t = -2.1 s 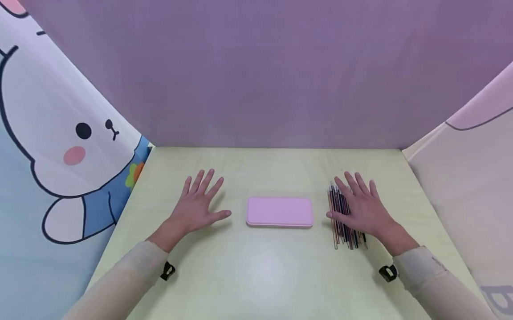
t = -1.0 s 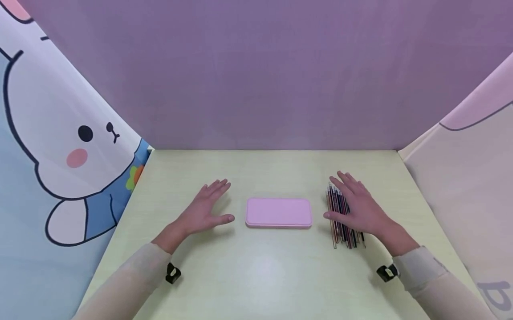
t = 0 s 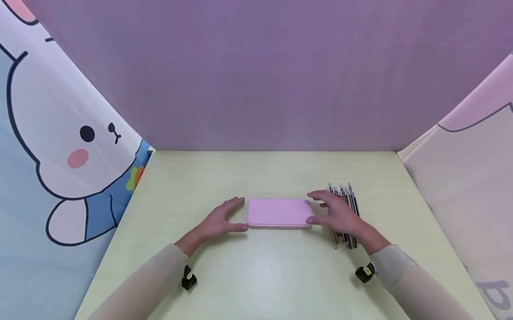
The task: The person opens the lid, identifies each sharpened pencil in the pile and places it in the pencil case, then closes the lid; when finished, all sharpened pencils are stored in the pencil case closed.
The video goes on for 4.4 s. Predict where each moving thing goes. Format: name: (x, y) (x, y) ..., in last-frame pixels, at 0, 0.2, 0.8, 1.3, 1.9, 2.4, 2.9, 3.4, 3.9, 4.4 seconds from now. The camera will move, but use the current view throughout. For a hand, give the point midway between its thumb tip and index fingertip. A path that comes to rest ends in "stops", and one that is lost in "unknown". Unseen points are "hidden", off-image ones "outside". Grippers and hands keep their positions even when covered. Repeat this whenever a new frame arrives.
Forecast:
right hand: (306, 208) (306, 210) (304, 214) (304, 214) (303, 212) (301, 211) (300, 211) (290, 212) (278, 212) (278, 210)

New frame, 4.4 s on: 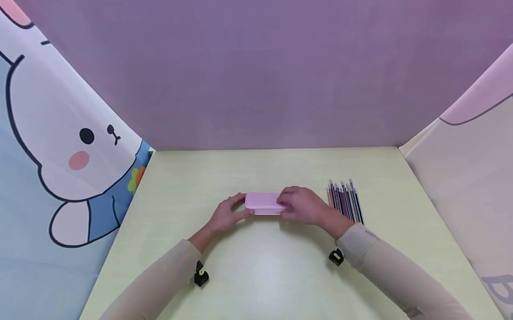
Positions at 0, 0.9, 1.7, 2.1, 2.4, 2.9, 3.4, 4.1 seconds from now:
right hand: (279, 209) (276, 210) (280, 206) (293, 202) (303, 199) (308, 190) (310, 180) (309, 175)

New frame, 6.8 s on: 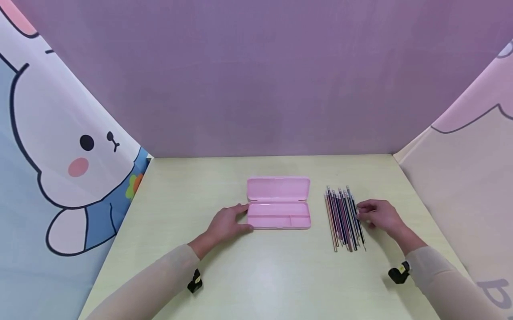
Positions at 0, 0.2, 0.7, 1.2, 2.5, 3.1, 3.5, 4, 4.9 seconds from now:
black pencil: (359, 221) (359, 222) (360, 220) (361, 221) (350, 205) (320, 200) (298, 196) (283, 199) (278, 211)
right hand: (356, 212) (357, 212) (357, 212) (357, 212) (344, 197) (313, 190) (293, 191) (278, 197) (272, 212)

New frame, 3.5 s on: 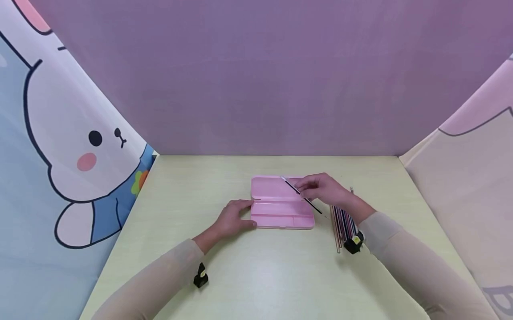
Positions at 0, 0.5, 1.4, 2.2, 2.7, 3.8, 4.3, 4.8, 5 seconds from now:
black pencil: (302, 196) (287, 199) (281, 210) (283, 214) stops
right hand: (297, 191) (282, 196) (275, 211) (285, 202) (312, 196) (355, 209) (358, 212) stops

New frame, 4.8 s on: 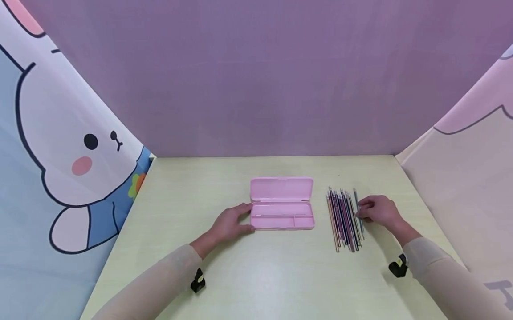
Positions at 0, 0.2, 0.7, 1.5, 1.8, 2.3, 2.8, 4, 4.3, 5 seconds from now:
teal pencil: (359, 214) (360, 214) (362, 211) (340, 186) (325, 188) (300, 190) (285, 192) (282, 212) stops
right hand: (358, 210) (358, 210) (359, 206) (338, 187) (323, 187) (299, 189) (284, 195) (281, 212) (282, 211) (305, 195)

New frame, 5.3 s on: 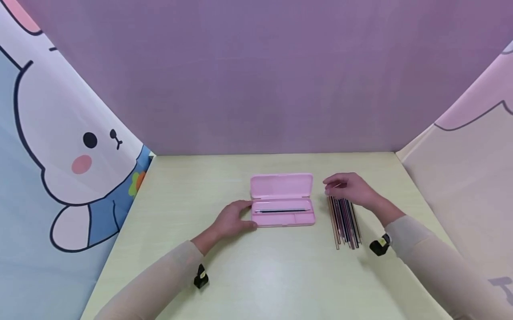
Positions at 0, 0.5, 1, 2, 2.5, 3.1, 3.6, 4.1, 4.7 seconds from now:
dark striped pencil: (355, 217) (355, 217) (355, 217) (359, 218) (361, 217) (362, 216) (357, 198) (336, 189) (297, 191)
right hand: (324, 188) (348, 196) (353, 205) (355, 207) (357, 208) (357, 208) (351, 189) (329, 183) (294, 188)

